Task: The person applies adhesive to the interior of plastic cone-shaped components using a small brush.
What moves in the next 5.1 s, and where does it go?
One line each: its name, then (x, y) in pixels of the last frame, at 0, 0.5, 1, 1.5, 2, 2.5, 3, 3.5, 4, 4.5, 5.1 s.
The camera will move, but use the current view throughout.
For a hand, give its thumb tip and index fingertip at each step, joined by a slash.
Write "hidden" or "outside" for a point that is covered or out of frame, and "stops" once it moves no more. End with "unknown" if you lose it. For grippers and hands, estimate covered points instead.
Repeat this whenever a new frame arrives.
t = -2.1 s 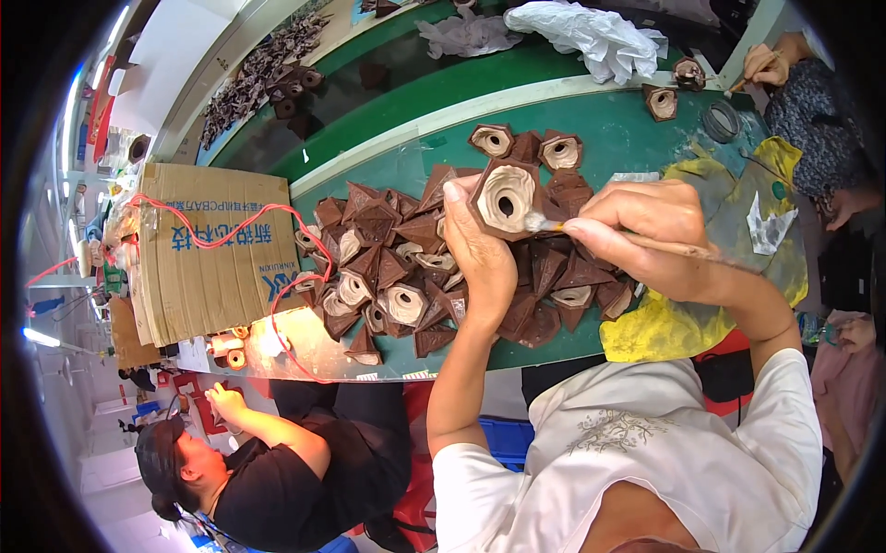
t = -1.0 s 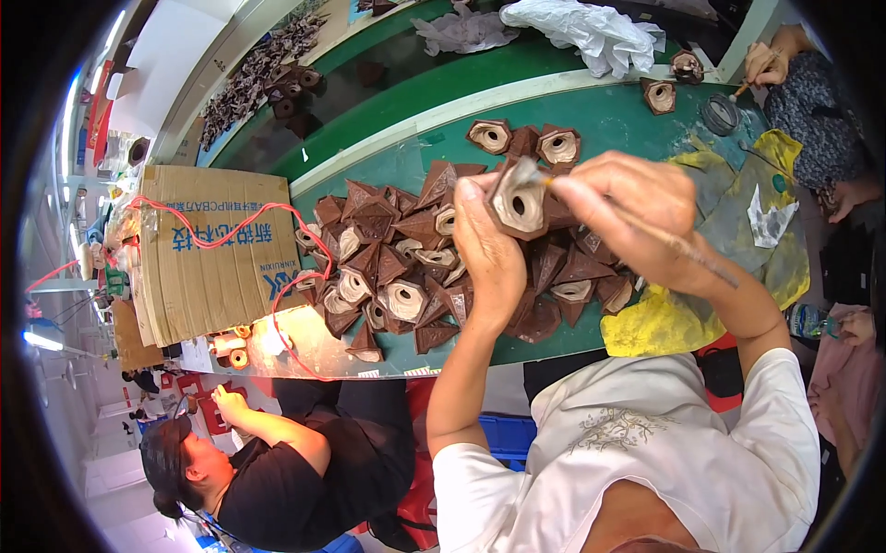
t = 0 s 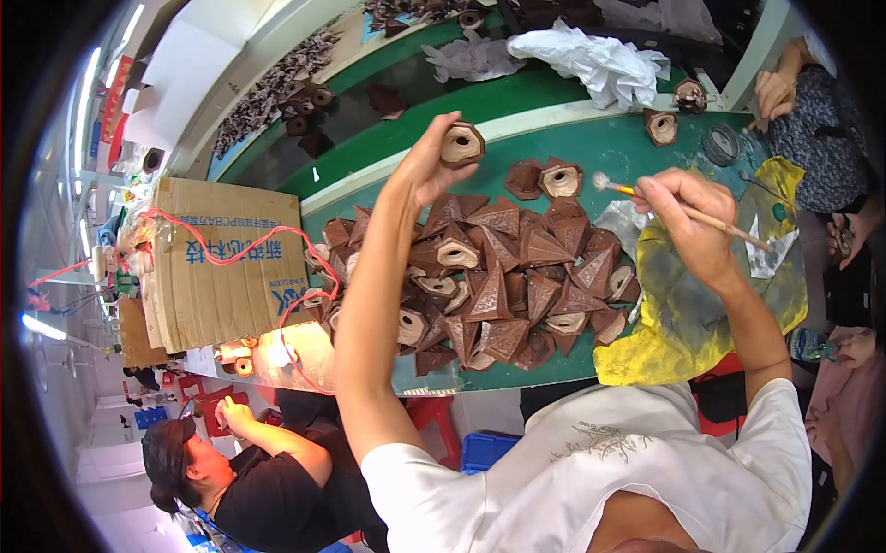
small wooden brush with yellow ferrule: (685, 210) (594, 277) (594, 279) (605, 283) (620, 259) (625, 261) (592, 289) (615, 275) (612, 303) (633, 294) (624, 259)
brown faceted plastic cone: (461, 144) (494, 235) (505, 238) (508, 237) (503, 243) (511, 238) (522, 241) (515, 245) (524, 249) (523, 244) (515, 205)
left hand: (455, 125)/(472, 142) (466, 209)/(499, 183) (476, 218)/(506, 195) (476, 219)/(509, 194) (467, 229)/(499, 198) (480, 227)/(507, 198) (489, 237)/(528, 212) (481, 236)/(516, 209) (489, 235)/(530, 218) (488, 229)/(529, 211) (483, 194)/(515, 179)
right hand: (643, 189)/(643, 197) (545, 250)/(545, 239) (545, 254)/(546, 244) (544, 264)/(550, 262) (564, 241)/(562, 230) (566, 246)/(570, 239) (544, 272)/(544, 259) (565, 269)/(564, 250) (560, 297)/(575, 278) (580, 291)/(581, 278) (578, 236)/(585, 226)

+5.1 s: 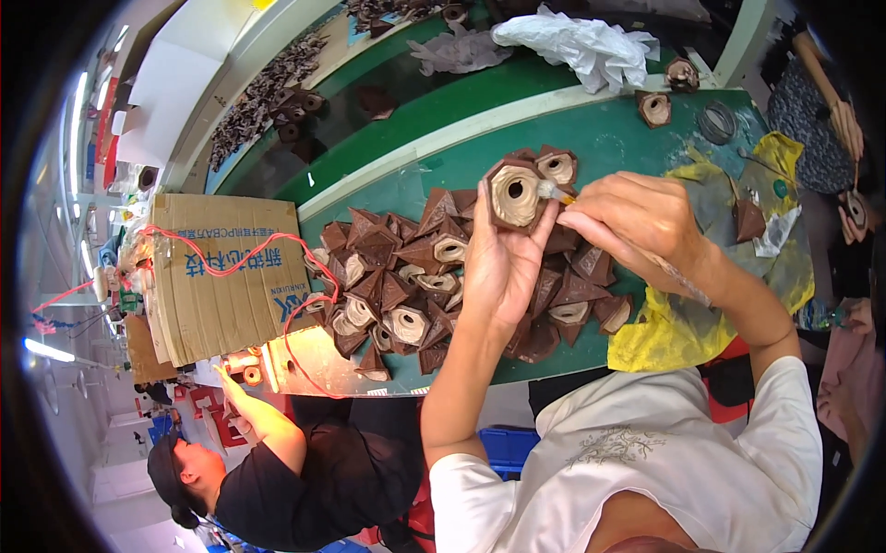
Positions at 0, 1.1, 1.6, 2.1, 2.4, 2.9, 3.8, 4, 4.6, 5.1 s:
small wooden brush with yellow ferrule: (630, 243) (808, 132) (770, 123) (741, 114) (742, 115) (781, 172) (742, 357) (762, 331) (748, 325) (746, 333)
brown faceted plastic cone: (515, 194) (367, 88) stops
left hand: (482, 184)/(513, 167) (571, 190)/(584, 187) (564, 241)/(580, 235) (558, 239)/(573, 239) unknown
right hand: (581, 222)/(588, 211) (774, 115)/(773, 117) (746, 120)/(753, 122) (725, 120)/(734, 117) (727, 122)/(735, 119) (761, 157)/(764, 153) (727, 344)/(732, 340) (730, 332)/(731, 331) (719, 321)/(722, 327) (726, 324)/(731, 320)

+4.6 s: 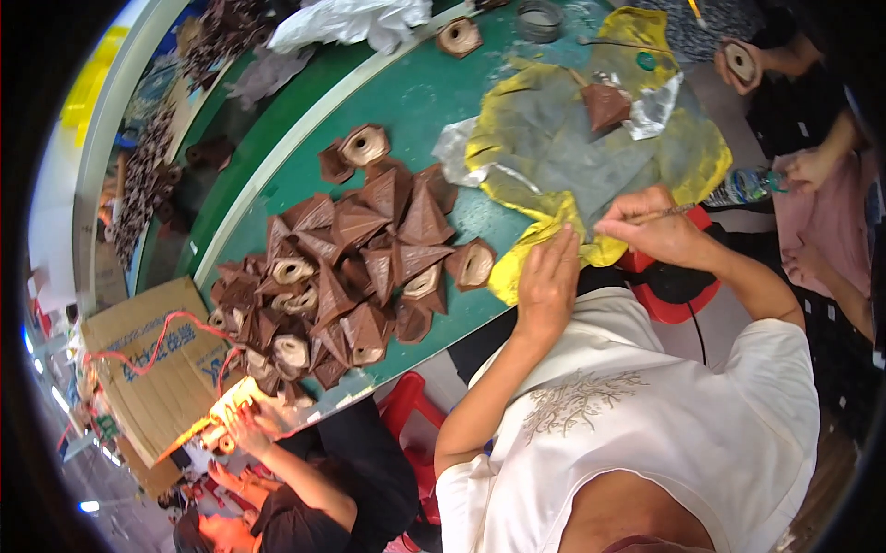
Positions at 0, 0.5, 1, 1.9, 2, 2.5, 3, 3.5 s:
small wooden brush with yellow ferrule: (644, 218) (642, 228) (645, 189) (565, 194) (575, 182) (580, 263) (514, 284) (513, 269)
brown faceted plastic cone: hidden hidden hidden (267, 344) (296, 335) (381, 254) (397, 252) (397, 258)
stained yellow cloth: (588, 152) (586, 155) (544, 176) stops
left hand: (573, 266)/(575, 236) (571, 266)/(570, 243) (365, 341)/(345, 330) (241, 353)/(239, 324) (263, 345)/(281, 302) (342, 264)/(375, 222) (350, 276)/(375, 234) (352, 279)/(381, 237)
right hand: (603, 227)/(612, 231) (610, 228)/(617, 221) (603, 194)/(601, 188) (540, 194)/(545, 186) (536, 191)/(543, 183) (525, 262)/(526, 249) (447, 282)/(448, 266) (444, 268)/(441, 255)

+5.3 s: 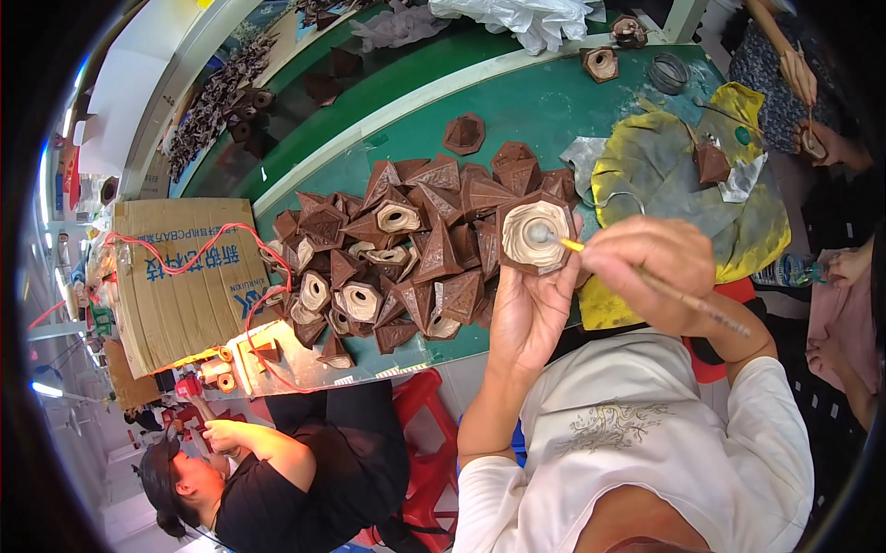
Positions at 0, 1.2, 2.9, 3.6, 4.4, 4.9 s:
small wooden brush with yellow ferrule: (644, 278) (661, 286) (637, 300) (547, 21) (502, 13) outside
brown faceted plastic cone: (536, 234) (538, 234) (539, 238) (426, 111) (479, 40) (460, 30)
crumpled white cloth: (526, 14) (526, 14) (526, 14) (526, 14) outside outside
left hand: (505, 241)/(538, 210) (492, 243)/(526, 215) (504, 249)/(535, 220) (395, 114)/(419, 88) outside (458, 13)/(468, 8)
right hand: (592, 268)/(596, 258) (607, 271)/(613, 260) (587, 280)/(588, 271) (550, 16)/outside (512, 13)/(499, 10) (491, 23)/(488, 17)

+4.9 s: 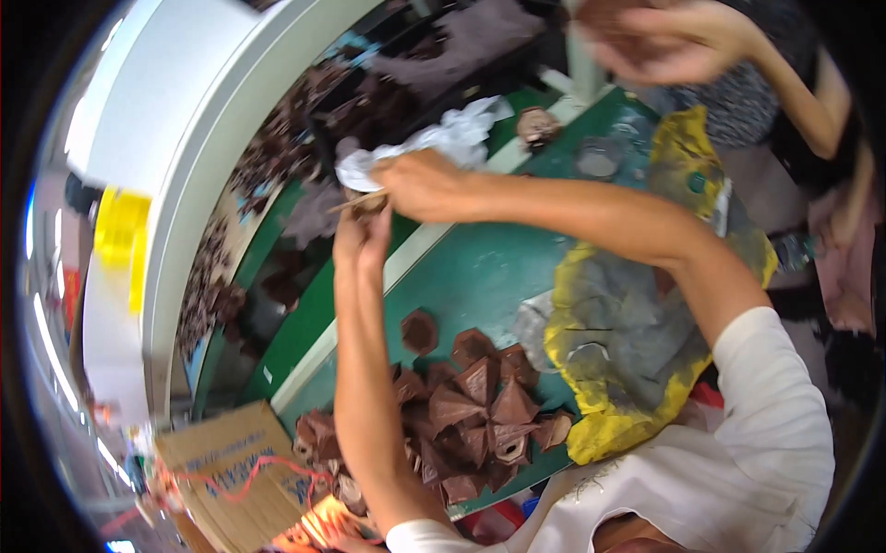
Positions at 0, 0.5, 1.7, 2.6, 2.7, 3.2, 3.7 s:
small wooden brush with yellow ferrule: (360, 200) (511, 497) (773, 229) (735, 190) (737, 183) (745, 184) (734, 196)
brown faceted plastic cone: (367, 202) (273, 310) (325, 307) stops
crumpled white cloth: (422, 149) (411, 187) stops
left hand: (354, 194)/(361, 181) (245, 315)/(248, 309) (483, 415)/(489, 400) (485, 411)/(493, 400) (477, 410)/(485, 401) (492, 402)/(498, 390) (355, 418)/(354, 401)
right hand: (385, 209)/(380, 200) (451, 467)/(479, 421) (742, 210)/(738, 210) (705, 183)/(705, 185) (707, 173)/(706, 181) (703, 183)/(708, 167) (612, 290)/(596, 254)

